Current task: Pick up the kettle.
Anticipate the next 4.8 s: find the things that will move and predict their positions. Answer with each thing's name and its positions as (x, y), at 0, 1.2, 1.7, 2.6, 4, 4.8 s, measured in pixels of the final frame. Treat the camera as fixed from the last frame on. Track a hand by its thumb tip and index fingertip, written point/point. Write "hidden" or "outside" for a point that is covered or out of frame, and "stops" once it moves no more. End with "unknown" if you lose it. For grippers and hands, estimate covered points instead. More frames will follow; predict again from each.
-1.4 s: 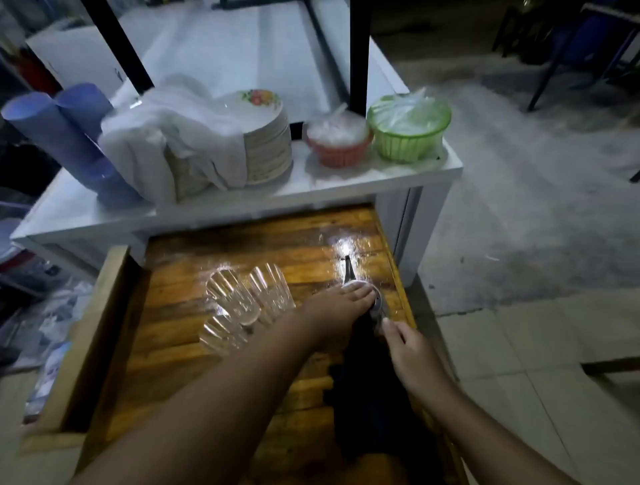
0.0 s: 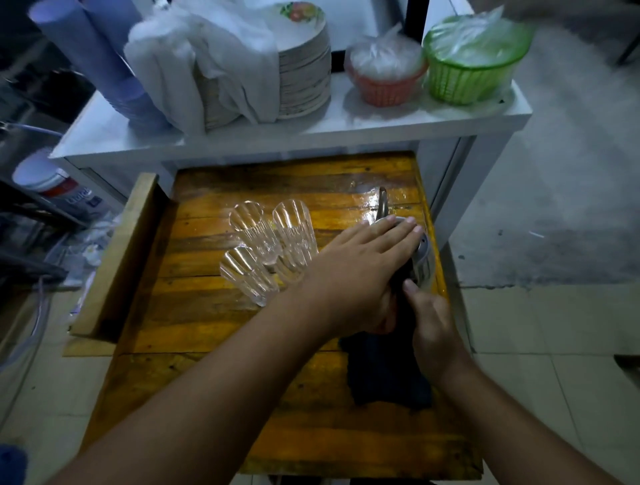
stainless steel kettle with black handle: (400, 272) (215, 348) (212, 354) (201, 355) (195, 355) (203, 352)
left hand: (400, 276)/(422, 217) (209, 340)/(238, 286) (204, 331)/(234, 283) (194, 329)/(226, 279) (183, 326)/(223, 274) (192, 327)/(225, 274)
right hand: (402, 278)/(372, 301) (222, 337)/(226, 412) (227, 332)/(208, 412) (203, 332)/(196, 414) (195, 327)/(192, 407) (215, 332)/(205, 408)

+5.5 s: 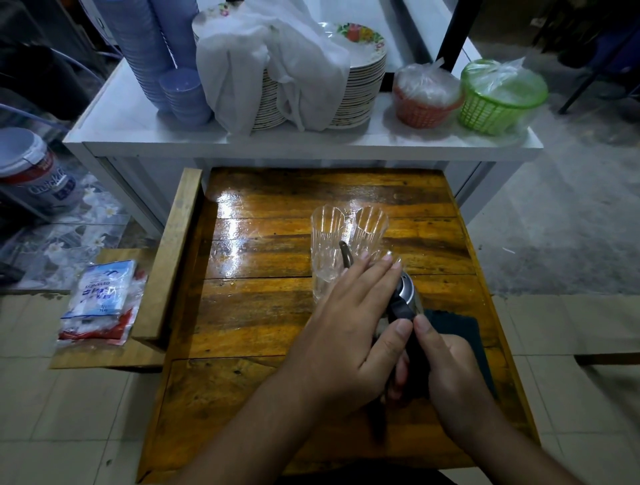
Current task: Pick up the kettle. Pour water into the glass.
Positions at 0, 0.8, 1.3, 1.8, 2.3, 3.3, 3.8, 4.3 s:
stainless steel kettle with black handle: (400, 325) (374, 276) (364, 278) (363, 276) (363, 266) (362, 263) (364, 260) (361, 273)
left hand: (404, 312)/(395, 254) (380, 229)/(378, 196) (361, 192)/(379, 206) (361, 141)/(371, 203) (368, 137)/(370, 197) (367, 137)/(369, 196) (369, 135)/(371, 194) (380, 131)/(380, 194)
right hand: (418, 310)/(395, 376) (394, 226)/(381, 296) (379, 219)/(376, 284) (369, 210)/(364, 266) (366, 204)/(355, 251) (367, 207)/(356, 239) (367, 203)/(358, 235) (389, 229)/(378, 260)

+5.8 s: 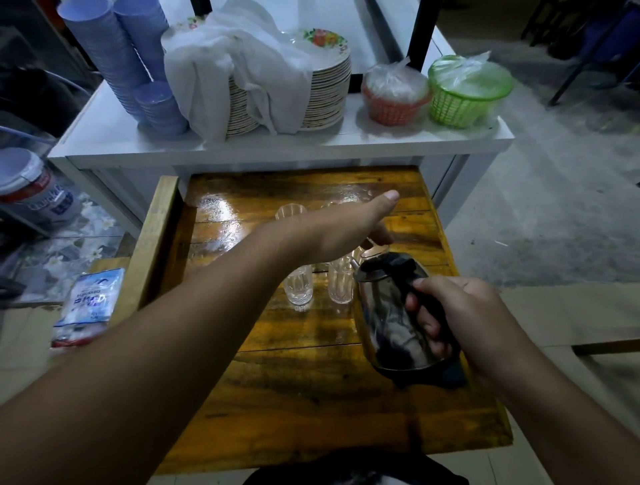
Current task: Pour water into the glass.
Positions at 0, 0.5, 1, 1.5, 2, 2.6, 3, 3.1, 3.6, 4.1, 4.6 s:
stainless steel kettle with black handle: (398, 315) (405, 307) (404, 304) (402, 298) (404, 294) (411, 287) (417, 285) (419, 285) (412, 303) (406, 295) (391, 234)
left hand: (394, 193)/(392, 243) (392, 189)/(391, 236) (391, 188)/(386, 233) (385, 185)/(381, 229) (385, 181)/(381, 228) (389, 177)/(382, 221) (393, 172)/(388, 220) (395, 173)/(389, 220) (406, 180)/(397, 224) (404, 158)/(406, 217) (379, 117)/(376, 168)
right hand: (415, 279)/(408, 310) (414, 264)/(399, 291) (406, 258)/(392, 285) (397, 249)/(387, 277) (397, 242)/(389, 273) (399, 231)/(394, 266) (401, 226)/(399, 261) (403, 226)/(400, 262) (432, 258)/(421, 290) (441, 270)/(432, 298) (402, 180)/(391, 206)

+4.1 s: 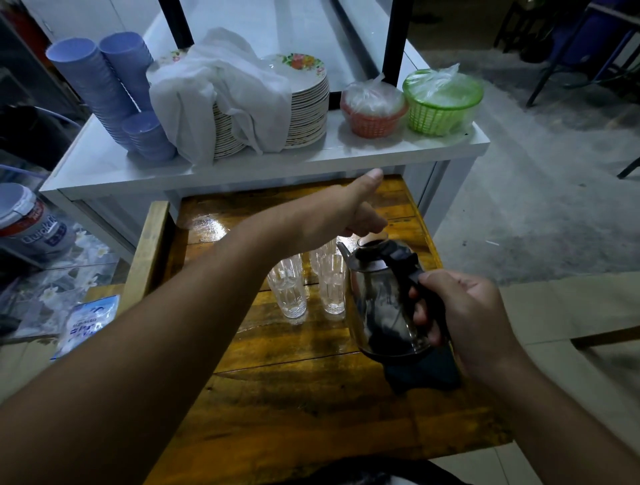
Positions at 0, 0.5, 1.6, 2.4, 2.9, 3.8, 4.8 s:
stainless steel kettle with black handle: (388, 300) (373, 246) (368, 226) (363, 217) (365, 213) (363, 209) (361, 208)
left hand: (374, 172)/(384, 226) (349, 136)/(354, 182) (325, 147)/(337, 177) (320, 144)/(333, 181) (315, 139)/(337, 168) (311, 138)/(336, 170) (306, 137)/(327, 165)
right hand: (419, 274)/(411, 301) (374, 192)/(366, 217) (336, 174)/(335, 188) (325, 165)/(326, 179) (320, 160)/(323, 178) (315, 156)/(321, 177) (310, 152)/(322, 172)

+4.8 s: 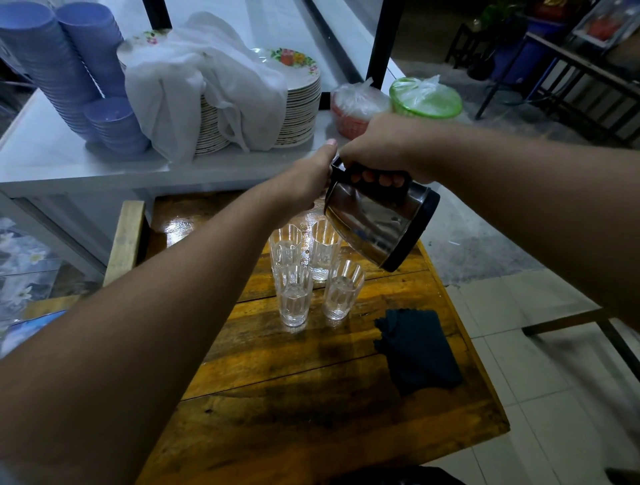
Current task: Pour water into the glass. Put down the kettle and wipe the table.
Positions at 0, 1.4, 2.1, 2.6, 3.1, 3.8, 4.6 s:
stainless steel kettle with black handle: (377, 212) (414, 270) (417, 275) (408, 271) stops
dark teal cloth: (418, 349) (418, 349) (418, 349) (410, 343) (380, 363) (351, 389) (383, 359)
left hand: (336, 138)/(343, 167) (450, 227)/(429, 217) (449, 254)/(434, 232) (346, 371)/(306, 334) (319, 371)/(294, 335) (275, 380)/(261, 344) (312, 380)/(294, 342)
right hand: (341, 155)/(356, 175) (436, 257)/(425, 267) (443, 287)/(442, 293) (398, 352)/(396, 324) (372, 374)/(368, 340) (333, 405)/(335, 366) (363, 367)/(372, 338)

